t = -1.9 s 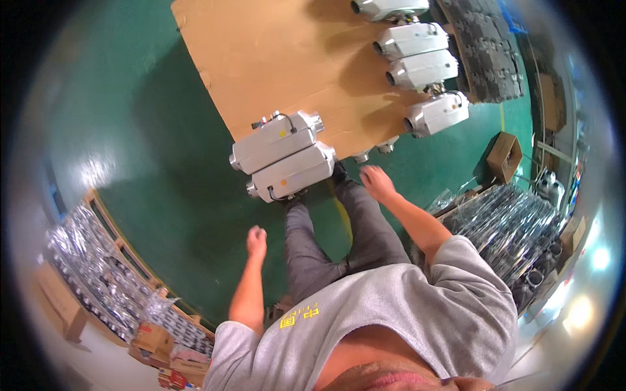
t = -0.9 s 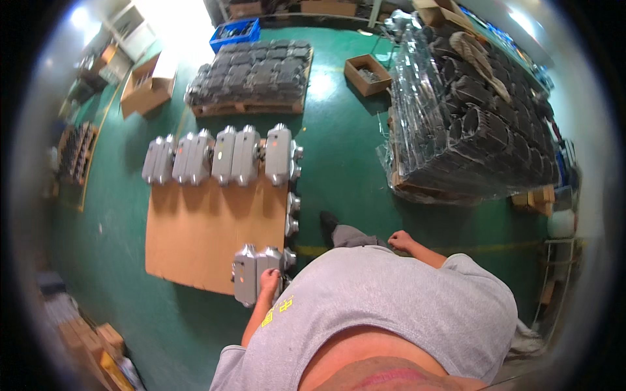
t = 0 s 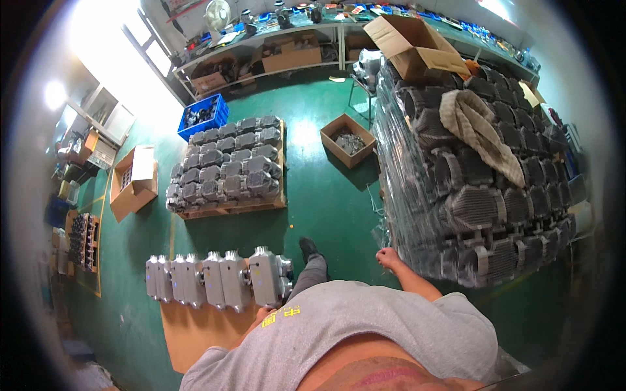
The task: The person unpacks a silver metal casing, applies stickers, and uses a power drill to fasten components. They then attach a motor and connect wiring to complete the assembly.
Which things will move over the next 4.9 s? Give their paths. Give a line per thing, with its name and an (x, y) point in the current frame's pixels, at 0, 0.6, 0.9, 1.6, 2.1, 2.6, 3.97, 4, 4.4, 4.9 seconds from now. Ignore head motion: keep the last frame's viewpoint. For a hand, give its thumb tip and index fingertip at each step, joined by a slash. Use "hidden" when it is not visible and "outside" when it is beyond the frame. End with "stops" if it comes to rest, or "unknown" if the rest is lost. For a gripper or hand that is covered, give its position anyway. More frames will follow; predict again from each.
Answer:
silver metal casing: hidden (375, 69) (375, 69) (375, 69) (384, 67) (400, 86) hidden hidden hidden (386, 34)
bubble wrap bag: hidden (376, 66) (376, 66) (376, 66) (386, 64) (403, 82) (392, 45) (392, 45) (387, 41) (384, 32)
left hand: (277, 309)/(276, 309) (262, 169)/(263, 171) (266, 141)/(267, 144) (264, 83)/(264, 86) (280, 69)/(279, 72) (307, 47)/(307, 50) (333, 30)/(334, 33) (335, 28)/(336, 30) (347, 18)/(348, 21) (362, 22)/(364, 24)
right hand: (376, 255)/(376, 256) (366, 195)/(365, 197) (357, 166)/(359, 170) (333, 84)/(336, 87) (375, 64)/(384, 66) (396, 82)/(401, 86) (396, 45)/(398, 46) (396, 44)/(398, 45) (394, 39)/(394, 39) (390, 29)/(388, 29)

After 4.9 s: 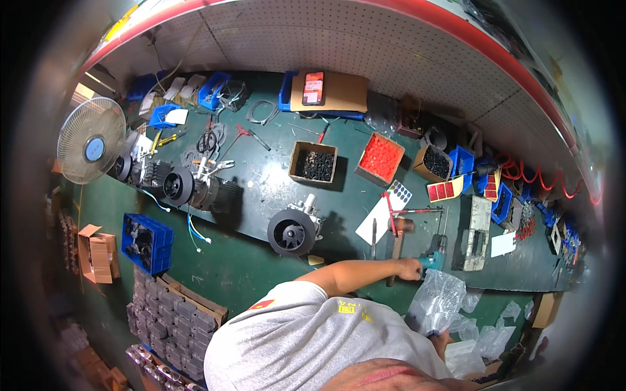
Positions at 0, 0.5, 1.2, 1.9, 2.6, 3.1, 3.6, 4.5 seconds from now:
silver metal casing: (430, 313) (429, 306) (445, 268) (476, 244) (470, 244) (462, 249) (464, 251) (455, 237)
bubble wrap bag: (435, 303) (431, 299) (452, 271) (483, 256) (475, 253) (470, 258) (473, 260) (474, 309)
left hand: (417, 278)/(418, 274) (415, 283)/(411, 280) (442, 242)/(452, 257) (478, 251)/(470, 228) (461, 238)/(462, 244) (450, 245)/(452, 248) (479, 191)/(473, 186) (482, 195)/(472, 195)
right hand: (435, 332)/(437, 322) (431, 333)/(433, 322) (471, 279)/(473, 260) (488, 259)/(498, 242) (488, 248)/(473, 246) (479, 253)/(468, 249) (456, 305)/(461, 289) (470, 352)/(469, 353)

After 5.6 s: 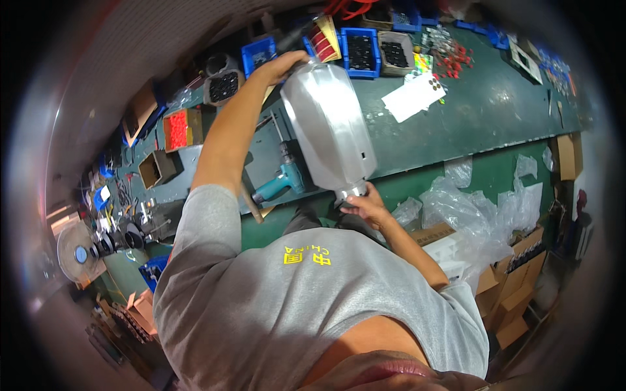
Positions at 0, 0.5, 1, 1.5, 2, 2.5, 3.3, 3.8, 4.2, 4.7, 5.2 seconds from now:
white sheet of round gold stickers: (414, 96) (414, 96) (414, 96) (409, 98) (404, 95) (392, 89) (280, 180) (288, 213) (334, 192) (335, 194) (299, 233)
round gold sticker: hidden hidden hidden hidden hidden hidden hidden (321, 129) (323, 122) (334, 116) (336, 139)
left hand: (311, 55)/(315, 62) (267, 78)/(264, 75) (280, 152)/(282, 152) (270, 176)/(270, 175) (290, 157)/(289, 154) (374, 115)/(351, 84) (291, 176)/(288, 174) (288, 176)/(282, 141) (327, 163)/(323, 121) (326, 167)/(322, 126) (297, 202)/(295, 175)
right hand: (348, 199)/(355, 184) (337, 195)/(356, 179) (393, 160)/(399, 158) (419, 99)/(428, 105) (415, 92)/(426, 95) (410, 107)/(412, 85) (298, 169)/(293, 161) (321, 132)/(319, 134) (337, 127)/(334, 119) (342, 116)/(340, 115) (337, 141)/(339, 130)

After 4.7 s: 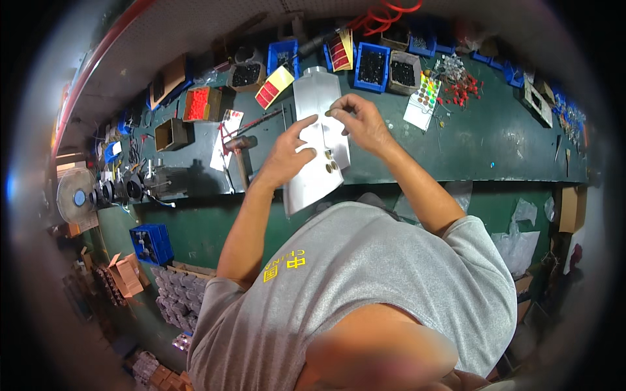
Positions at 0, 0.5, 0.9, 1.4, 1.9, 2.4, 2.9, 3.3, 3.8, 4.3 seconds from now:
white sheet of round gold stickers: (313, 176) (278, 211) (276, 213) (269, 188) (273, 180) (276, 173) (369, 148) (461, 95) stops
round gold sticker: (329, 113) (332, 138) stops
left hand: (311, 153)/(316, 119) (284, 185)/(288, 161) (285, 187)/(288, 163) (305, 173)/(323, 144) (310, 167)/(327, 140) (312, 159)/(329, 136) (339, 149)/(348, 118) (294, 174)/(292, 162) (234, 168)/(228, 164) (227, 166)/(215, 164)
right hand: (334, 113)/(333, 112) (332, 139)/(336, 130) (336, 137)/(337, 128) (335, 138)/(337, 128) (334, 135)/(338, 127) (349, 141)/(352, 136) (404, 131)/(403, 125) (470, 121)/(474, 121) (435, 152)/(439, 148) (424, 175)/(428, 172)

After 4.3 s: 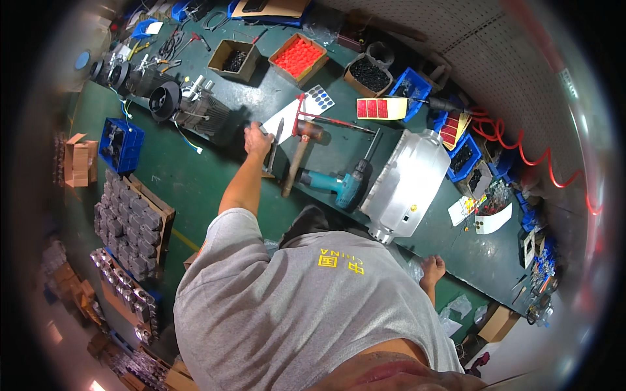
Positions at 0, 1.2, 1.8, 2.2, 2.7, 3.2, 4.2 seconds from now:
white sheet of oval blue stickers: (296, 113) (352, 139) (428, 207) (438, 220) (424, 215) (421, 214) (429, 218)
left hand: (271, 136)/(259, 124) (330, 144)/(327, 126) (431, 191)/(430, 190) (442, 204)/(441, 200) (444, 208)/(441, 203) (445, 208)/(440, 203) (446, 208)/(466, 202)
right hand: (432, 257)/(435, 255) (403, 155)/(375, 148) (446, 209)/(454, 193) (453, 222)/(462, 214) (449, 218)/(446, 207) (448, 216)/(446, 205) (463, 210)/(461, 203)

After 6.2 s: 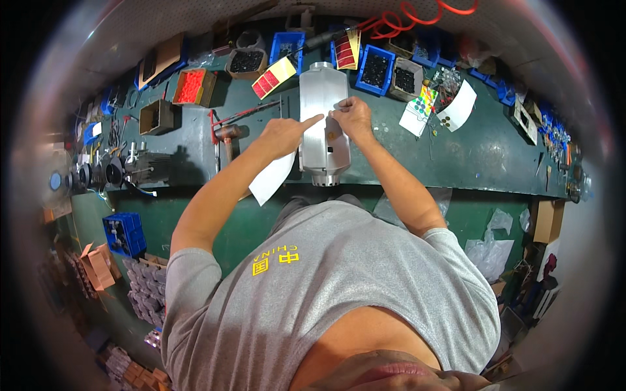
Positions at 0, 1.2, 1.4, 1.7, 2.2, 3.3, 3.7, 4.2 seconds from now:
white sheet of oval blue stickers: (273, 173) (277, 170) (274, 156) (217, 123) (213, 113) stops
yellow sheet of red labels: (274, 77) (274, 77) (274, 77) (274, 77) (274, 77) (274, 77) (279, 79) (274, 91)
left hand: (294, 136)/(321, 115) (303, 132)/(329, 117) (278, 124)/(290, 102) (196, 121)/(193, 114) (268, 108)/(263, 103) (287, 76)/(283, 73) (274, 91)/(255, 81) (271, 98)/(270, 97)
right hand: (332, 114)/(342, 107) (361, 121)/(361, 120) (364, 124)/(364, 123) (366, 124)/(366, 125) (329, 189)/(338, 183) (328, 184)/(323, 180) (332, 184)/(328, 180) (361, 170)/(363, 171)

